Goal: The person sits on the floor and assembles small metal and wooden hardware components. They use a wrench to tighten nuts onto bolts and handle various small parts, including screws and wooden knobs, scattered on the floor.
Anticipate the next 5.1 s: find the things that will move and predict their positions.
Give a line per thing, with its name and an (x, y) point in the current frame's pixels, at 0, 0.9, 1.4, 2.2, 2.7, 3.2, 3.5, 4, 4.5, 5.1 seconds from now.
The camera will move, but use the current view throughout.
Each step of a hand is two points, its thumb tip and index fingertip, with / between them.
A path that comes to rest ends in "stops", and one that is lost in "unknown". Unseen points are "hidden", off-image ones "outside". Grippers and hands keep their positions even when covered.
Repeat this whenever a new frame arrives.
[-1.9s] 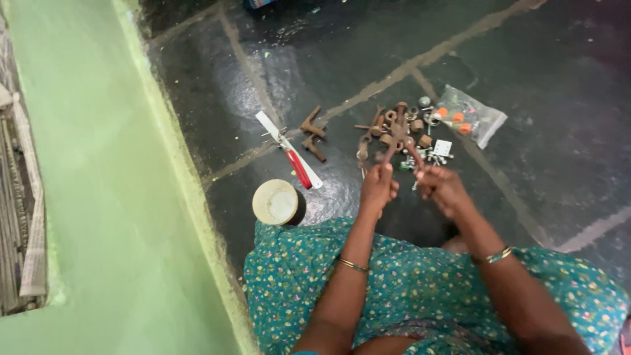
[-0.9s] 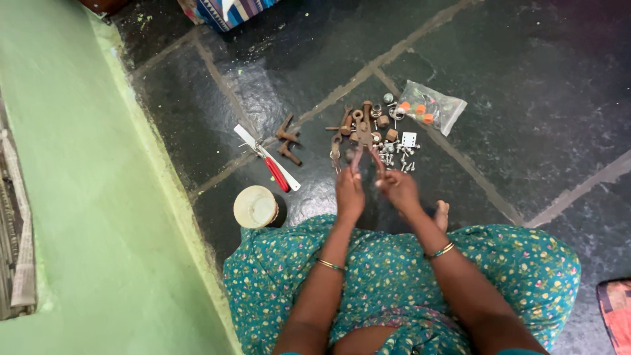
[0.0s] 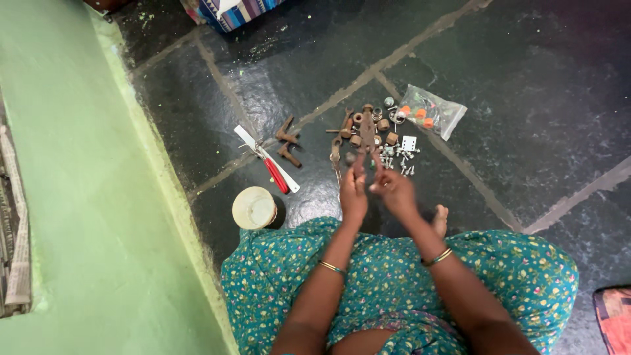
rusty pliers with reddish handles: (368, 147) (376, 152) (375, 149) (374, 149) (379, 154) (363, 151) (369, 146) (361, 146) (367, 155) (370, 149)
left hand: (360, 177)/(357, 167) (373, 185)/(367, 171) (369, 184)/(366, 171) (370, 184)/(366, 171) (371, 184)/(366, 169) (365, 180)/(357, 169) (361, 179)/(358, 168) (362, 181)/(360, 172) (370, 185)/(367, 177) (363, 183)/(359, 171)
right hand: (375, 186)/(379, 180) (381, 182)/(385, 174) (387, 177)/(388, 171) (395, 177)/(394, 170) (402, 173)/(403, 162) (387, 168)/(385, 163) (393, 168)/(396, 163) (385, 175)/(387, 170) (383, 182)/(385, 176) (385, 179)/(385, 163)

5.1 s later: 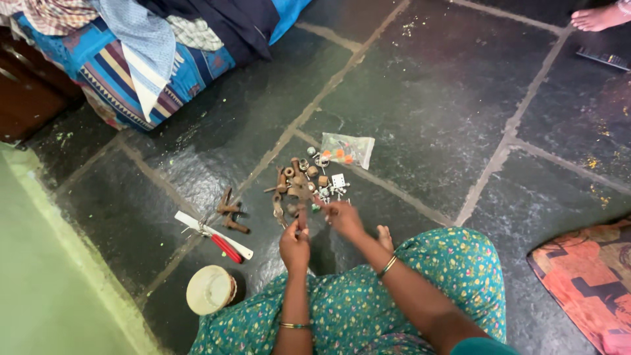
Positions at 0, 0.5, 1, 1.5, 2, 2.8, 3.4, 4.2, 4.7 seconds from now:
rusty pliers with reddish handles: (305, 199) (298, 202) (307, 201) (315, 203) (320, 208) (301, 201) (299, 198) (303, 194) (305, 194)

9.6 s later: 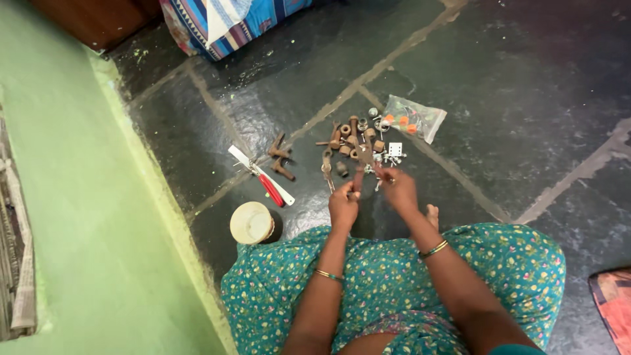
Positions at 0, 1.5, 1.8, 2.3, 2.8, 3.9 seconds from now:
rusty pliers with reddish handles: (365, 162) (365, 171) (351, 178) (285, 176) (278, 177) (277, 177)
left hand: (358, 194)/(355, 184) (376, 206)/(365, 190) (364, 197)/(364, 193) (293, 181)/(294, 181) (289, 187)/(285, 183) (328, 195)/(319, 194)
right hand: (379, 183)/(381, 171) (373, 188)/(374, 186) (360, 193)/(361, 178) (356, 198)/(353, 190) (355, 198)/(354, 191) (355, 205)/(355, 198)

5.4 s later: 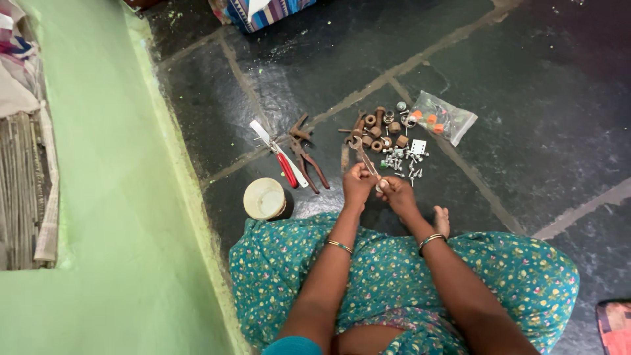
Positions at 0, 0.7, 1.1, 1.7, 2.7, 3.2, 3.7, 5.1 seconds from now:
steel double open-ended wrench: (368, 164) (365, 166) (366, 165) (365, 167) (367, 168) (357, 176) (369, 167) (356, 174)
left hand: (378, 177)/(373, 166) (370, 166)/(365, 161) (372, 171)/(367, 165) (366, 165)/(363, 160) (372, 169)/(369, 165) (351, 160)/(347, 160) (375, 171)/(372, 166) (347, 159)/(344, 157)
right hand: (380, 183)/(376, 183) (377, 187)/(373, 187) (378, 186)/(373, 185) (374, 190)/(372, 186) (374, 189)/(372, 186) (369, 195)/(366, 194) (376, 185)/(373, 185) (368, 194)/(366, 195)

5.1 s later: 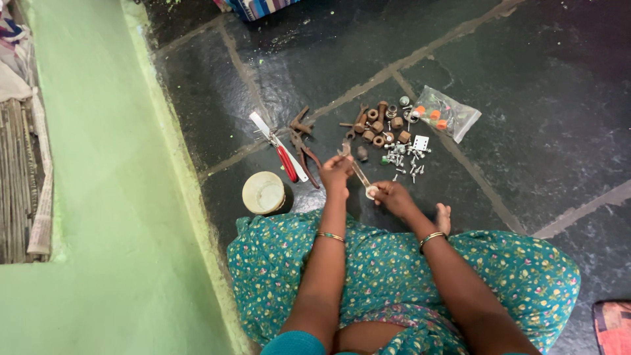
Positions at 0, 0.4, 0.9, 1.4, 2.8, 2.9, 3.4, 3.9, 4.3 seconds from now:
steel double open-ended wrench: (359, 172) (373, 164) (359, 171) (372, 165) (304, 166) (304, 166) (312, 173) stops
short flat rusty spanner: (348, 141) (348, 141) (348, 141) (348, 141) (348, 141) (348, 141) (348, 141) (355, 125) (357, 131)
left hand: (350, 157)/(347, 154) (378, 170)/(375, 164) (356, 161)/(352, 160) (378, 173)/(374, 167) (317, 177)/(312, 174) (316, 177)/(310, 173) (346, 159)/(343, 145) (354, 136)/(349, 131) (352, 137)/(356, 137)
right hand: (370, 192)/(368, 193) (381, 182)/(376, 182) (372, 193)/(370, 191) (378, 187)/(375, 186) (375, 196)/(374, 193) stops

